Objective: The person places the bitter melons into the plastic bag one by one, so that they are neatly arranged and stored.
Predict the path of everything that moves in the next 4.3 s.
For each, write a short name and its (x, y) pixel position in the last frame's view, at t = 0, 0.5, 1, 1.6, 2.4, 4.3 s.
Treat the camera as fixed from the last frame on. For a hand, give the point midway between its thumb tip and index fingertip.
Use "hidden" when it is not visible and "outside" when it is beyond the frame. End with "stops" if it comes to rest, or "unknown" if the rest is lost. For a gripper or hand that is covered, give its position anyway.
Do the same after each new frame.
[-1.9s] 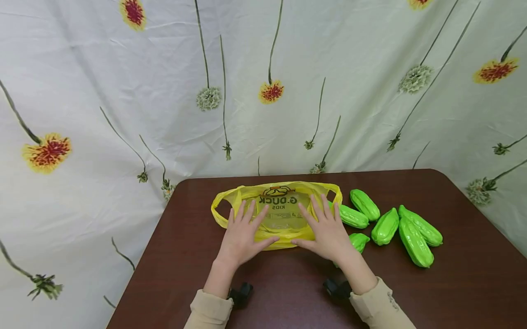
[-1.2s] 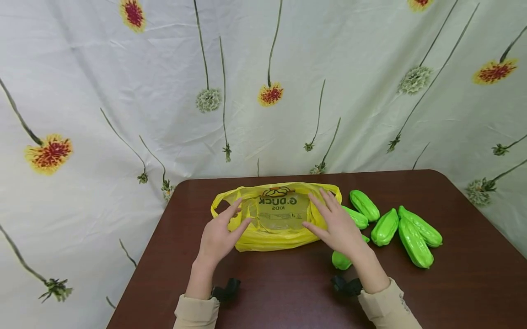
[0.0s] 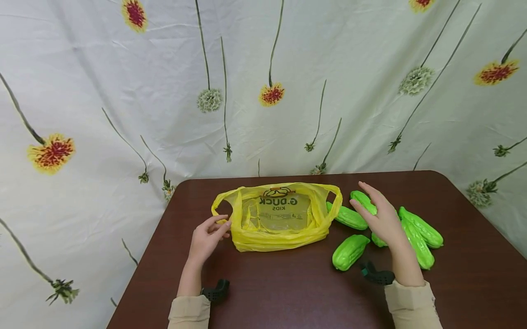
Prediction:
green bitter melon: (422, 228) (422, 228) (422, 228) (422, 228) (422, 228) (420, 214)
right hand: (344, 192) (369, 191) (393, 193) (413, 202) (421, 211) (411, 208)

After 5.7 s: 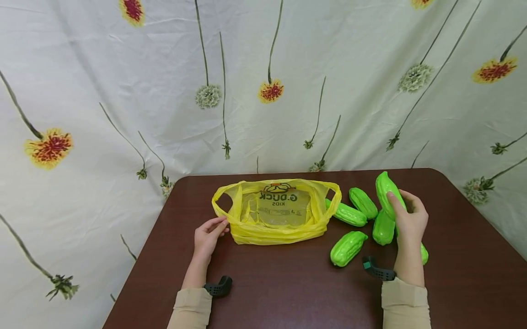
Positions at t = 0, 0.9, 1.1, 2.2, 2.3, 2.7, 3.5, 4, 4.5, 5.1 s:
green bitter melon: (390, 196) (364, 192) (359, 191) (321, 191) (317, 192) (306, 195) (285, 201) (274, 201) (265, 200) (256, 203)
right hand: (382, 190) (357, 186) (352, 186) (313, 187) (309, 187) (297, 189) (277, 195) (267, 195) (258, 196) (251, 199)

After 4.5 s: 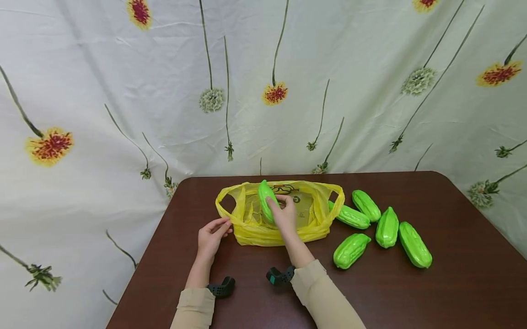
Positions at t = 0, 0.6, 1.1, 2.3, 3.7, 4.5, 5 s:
green bitter melon: (268, 201) (259, 203) (257, 205) (250, 207) stops
right hand: (261, 196) (253, 200) (251, 200) (248, 202) (261, 197) (283, 194) (303, 190)

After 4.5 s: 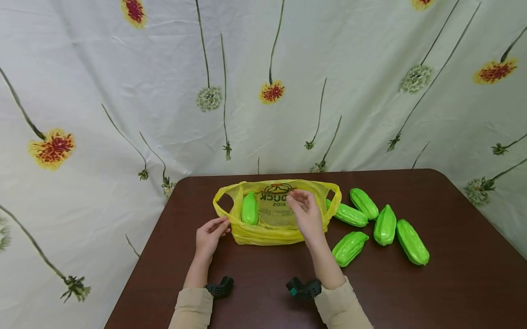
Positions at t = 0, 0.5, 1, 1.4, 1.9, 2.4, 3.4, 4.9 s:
right hand: (281, 194) (300, 189) (325, 186) (341, 184) (361, 186) (378, 194) (414, 210) (401, 225)

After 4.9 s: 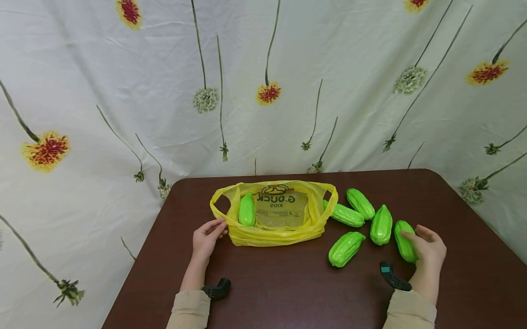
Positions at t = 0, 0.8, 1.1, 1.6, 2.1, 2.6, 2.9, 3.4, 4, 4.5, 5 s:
green bitter melon: (407, 241) (407, 230) (403, 222) (386, 212) (362, 204) (342, 197) (327, 191) (305, 192) (286, 197) (275, 198) (268, 201)
right hand: (397, 225) (399, 214) (396, 207) (379, 197) (355, 189) (335, 183) (319, 178) (297, 178) (277, 184) (266, 187) (257, 189)

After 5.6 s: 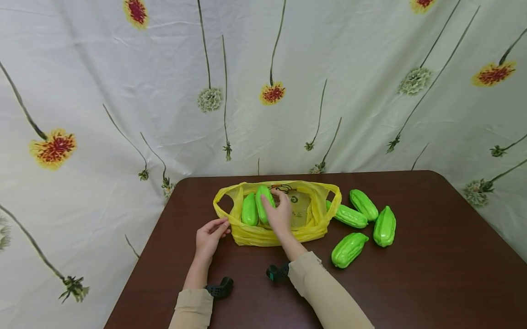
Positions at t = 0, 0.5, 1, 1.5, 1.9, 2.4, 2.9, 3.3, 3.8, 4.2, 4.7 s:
right hand: (256, 192) (256, 196) (256, 198) (256, 201) (257, 203) (260, 203) (263, 202) (265, 200) (270, 198) (277, 198) (283, 195)

